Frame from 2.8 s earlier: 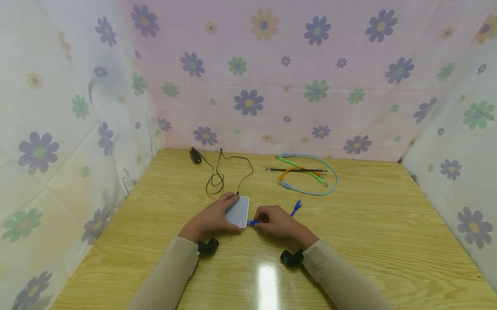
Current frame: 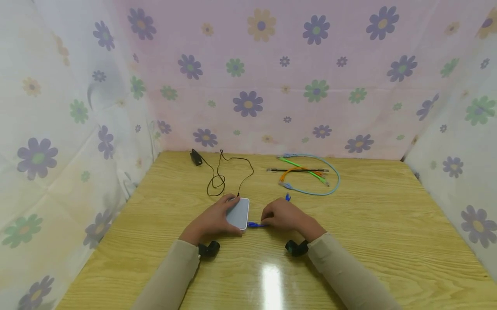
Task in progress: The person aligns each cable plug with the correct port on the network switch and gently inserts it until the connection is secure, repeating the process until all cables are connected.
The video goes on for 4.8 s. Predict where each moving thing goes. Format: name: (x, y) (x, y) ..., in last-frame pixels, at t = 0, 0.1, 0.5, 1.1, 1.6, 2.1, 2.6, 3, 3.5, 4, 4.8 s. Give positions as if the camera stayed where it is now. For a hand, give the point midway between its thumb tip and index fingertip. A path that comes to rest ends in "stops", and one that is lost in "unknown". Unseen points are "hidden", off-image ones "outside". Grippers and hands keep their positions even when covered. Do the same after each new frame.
dark blue ethernet cable: (262, 226) (275, 224) stops
orange ethernet cable: (298, 170) (298, 170) (298, 170) (298, 170) (298, 170) (298, 170) (278, 175) (280, 175) (287, 170) (291, 166) (299, 176)
right hand: (256, 224) (257, 221) (262, 211) (268, 193) (272, 182) (274, 178) (274, 180) (274, 182) (281, 174) (286, 165) (290, 175)

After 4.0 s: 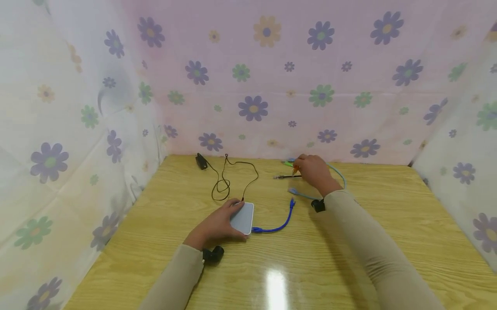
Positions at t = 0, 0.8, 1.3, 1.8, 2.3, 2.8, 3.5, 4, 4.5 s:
orange ethernet cable: (295, 171) (303, 180) (298, 191) (293, 203) (286, 209) (280, 211) (296, 233) (292, 243) (286, 250)
right hand: (291, 169) (295, 179) (289, 194) (286, 201) (280, 206) (275, 207) (267, 208) (262, 212) (257, 218)

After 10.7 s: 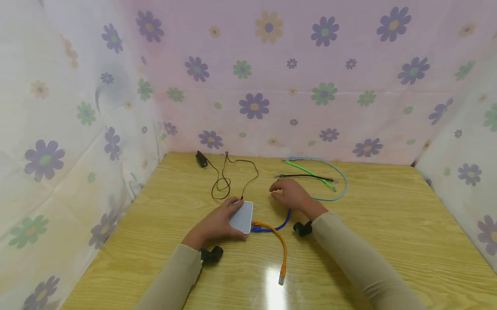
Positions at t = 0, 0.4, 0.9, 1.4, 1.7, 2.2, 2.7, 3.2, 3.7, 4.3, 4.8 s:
black ethernet cable: (306, 176) (306, 176) (308, 176) (309, 175) (310, 176) (310, 177) (311, 175) (313, 177) (316, 185) (316, 201) (321, 215)
right hand: (265, 193) (269, 185) (273, 178) (275, 175) (276, 175) (276, 178) (276, 177) (277, 179) (276, 184) (271, 196) (267, 204)

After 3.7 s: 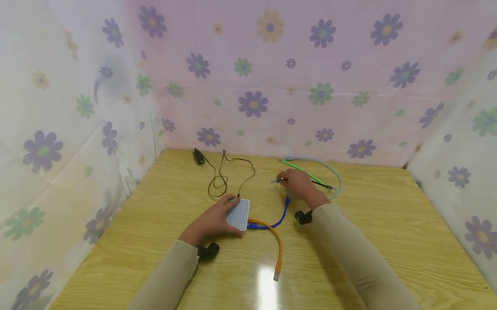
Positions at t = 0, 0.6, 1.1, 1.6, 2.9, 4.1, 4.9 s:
black ethernet cable: (313, 182) (313, 197) (318, 210) (316, 218) (306, 223) (302, 221) (300, 222)
right hand: (273, 182) (268, 193) (265, 201) (259, 207) (251, 216) stops

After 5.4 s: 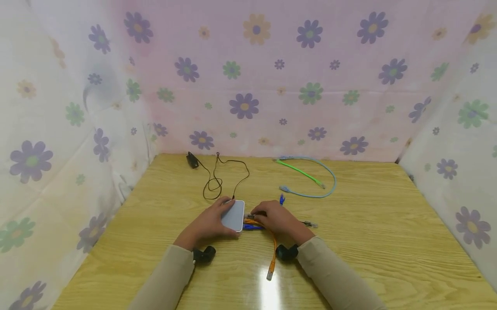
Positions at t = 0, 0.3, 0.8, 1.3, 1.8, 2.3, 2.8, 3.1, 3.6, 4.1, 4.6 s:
black ethernet cable: (300, 222) (260, 217) (280, 218) stops
green ethernet cable: (301, 171) (301, 171) (301, 171) (301, 171) (301, 171) (301, 171) (300, 172) (299, 171) (294, 167) (295, 160) (304, 160)
right hand: (247, 215) (253, 212) (264, 202) (278, 190) (293, 183) (307, 181) (311, 183) (309, 179) (302, 172) (301, 157) (311, 146)

